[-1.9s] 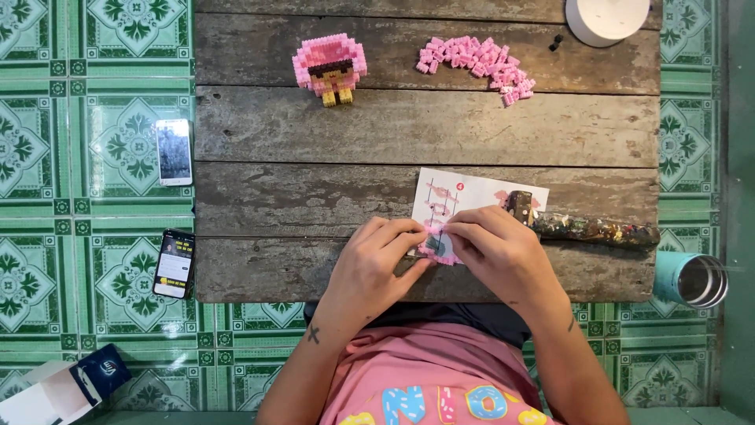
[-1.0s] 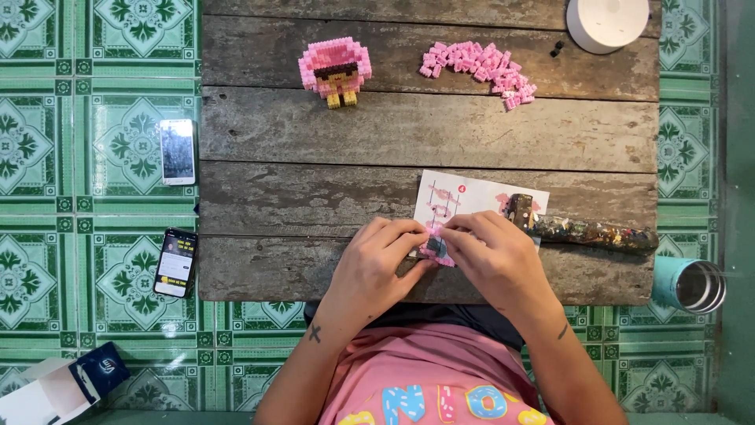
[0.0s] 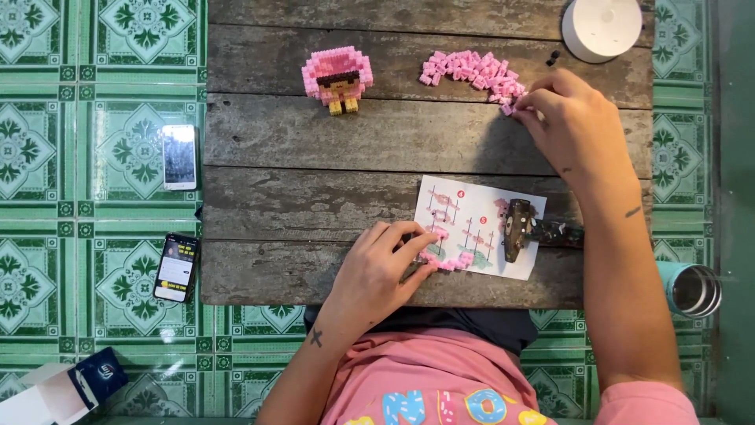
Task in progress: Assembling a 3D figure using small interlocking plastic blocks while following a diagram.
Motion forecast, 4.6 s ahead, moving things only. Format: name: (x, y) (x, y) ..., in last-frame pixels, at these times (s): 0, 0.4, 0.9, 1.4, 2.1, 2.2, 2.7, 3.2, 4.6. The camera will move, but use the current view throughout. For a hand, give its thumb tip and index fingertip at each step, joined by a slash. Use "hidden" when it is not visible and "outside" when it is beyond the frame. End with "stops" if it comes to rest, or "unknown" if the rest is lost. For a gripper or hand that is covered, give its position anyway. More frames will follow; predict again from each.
right hand: (523, 109)/(523, 103) (477, 225)/(476, 222) (464, 230)/(463, 232) (465, 237)/(460, 236) (452, 239)/(449, 244) (451, 239)/(450, 244) (448, 242)/(451, 246) (507, 105)/(516, 101) (467, 242)/(471, 243)

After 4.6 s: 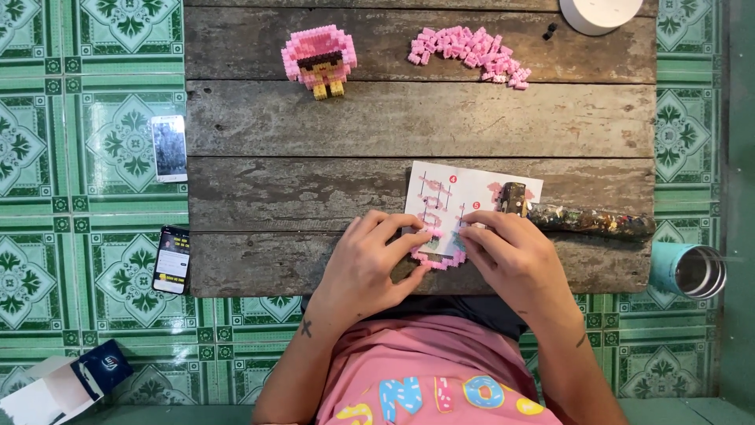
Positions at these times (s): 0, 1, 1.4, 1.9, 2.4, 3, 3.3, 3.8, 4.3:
right hand: (462, 231)/(465, 231) (454, 234)/(450, 243) (451, 233)/(449, 241) (466, 239)/(461, 231) (498, 227)/(489, 225) (452, 248)/(452, 241) (451, 245)/(451, 240) (452, 256)/(452, 241) (453, 255)/(452, 240)

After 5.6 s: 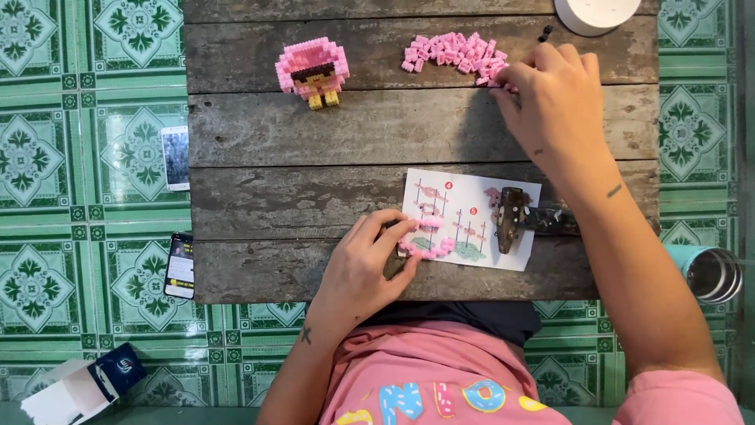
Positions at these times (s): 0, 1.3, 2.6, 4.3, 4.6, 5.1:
ring-shaped pink block assembly: (426, 238) (429, 253) (431, 252) (493, 123) (455, 94) (432, 93)
small pink block: hidden hidden hidden hidden (511, 89) (481, 65)
left hand: (414, 256)/(414, 222) (423, 266)/(423, 244) (422, 265)/(425, 242) (481, 125)/(488, 97) (449, 93)/(461, 66) (449, 83)/(443, 65)
right hand: (499, 86)/(505, 75) (454, 250)/(448, 252) (457, 239)/(457, 242) unknown

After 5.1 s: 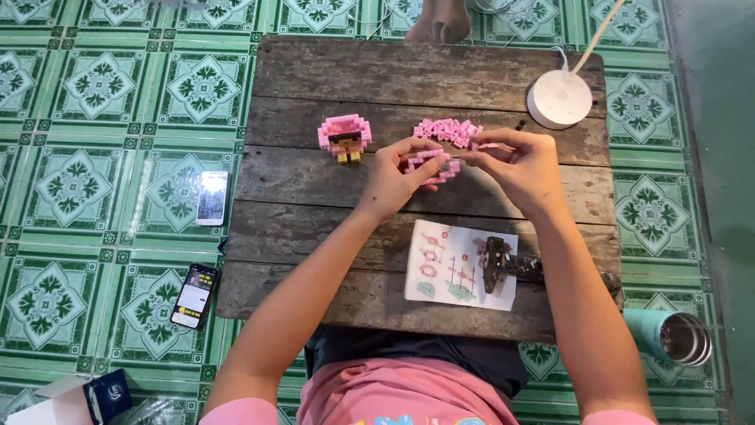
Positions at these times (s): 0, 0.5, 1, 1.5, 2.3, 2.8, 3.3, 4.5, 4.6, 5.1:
right hand: (470, 156)/(474, 139) (466, 163)/(465, 149) (466, 161)/(464, 148) (465, 159)/(463, 147) (460, 168)/(456, 155) (459, 168)/(457, 155) stops

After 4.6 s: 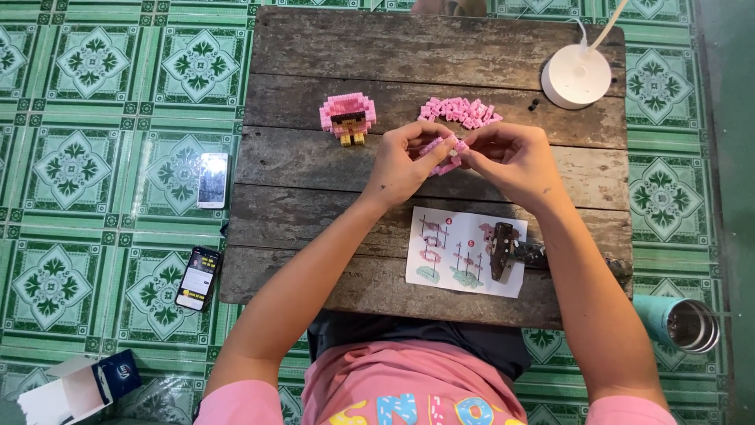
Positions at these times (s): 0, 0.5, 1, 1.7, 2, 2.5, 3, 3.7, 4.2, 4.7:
ring-shaped pink block assembly: (442, 153) (445, 154) (444, 153) (444, 153) (444, 154) (445, 153) (446, 154) (445, 157) (445, 155) (460, 140)
right hand: (464, 156)/(465, 142) (467, 154)/(468, 139) (464, 154)/(465, 140) (466, 153)/(468, 141) (464, 153)/(466, 141) (466, 155)/(468, 142) (462, 154)/(466, 143) (464, 152)/(468, 143) (462, 151)/(469, 142) (482, 132)/(481, 117)

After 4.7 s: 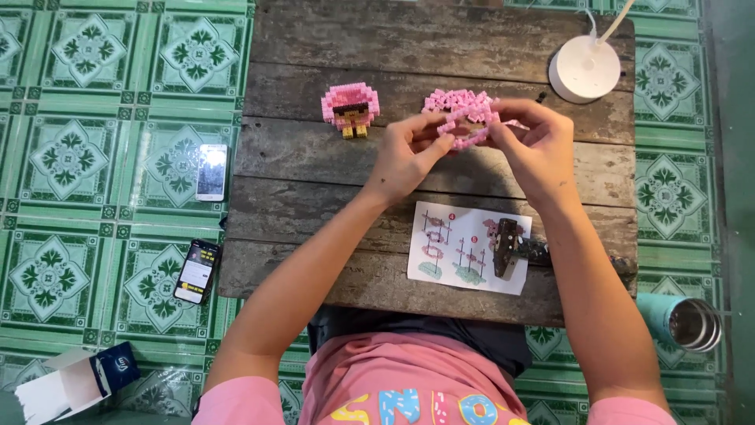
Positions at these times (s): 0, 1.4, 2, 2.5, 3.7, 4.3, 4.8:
ring-shaped pink block assembly: (467, 128) (467, 127) (467, 143) (466, 146) (465, 146) (462, 142) (449, 151)
left hand: (452, 134)/(454, 115) (452, 125)/(452, 112) (458, 141)/(462, 128) (456, 140)/(462, 126) (454, 140)/(459, 128) (447, 139)/(451, 126) (449, 162)/(456, 137)
right hand: (491, 119)/(490, 104) (489, 125)/(488, 114) (466, 131)/(468, 123) (467, 132)/(466, 129) (467, 133)/(466, 129) (486, 121)/(474, 113) (495, 140)/(476, 131)

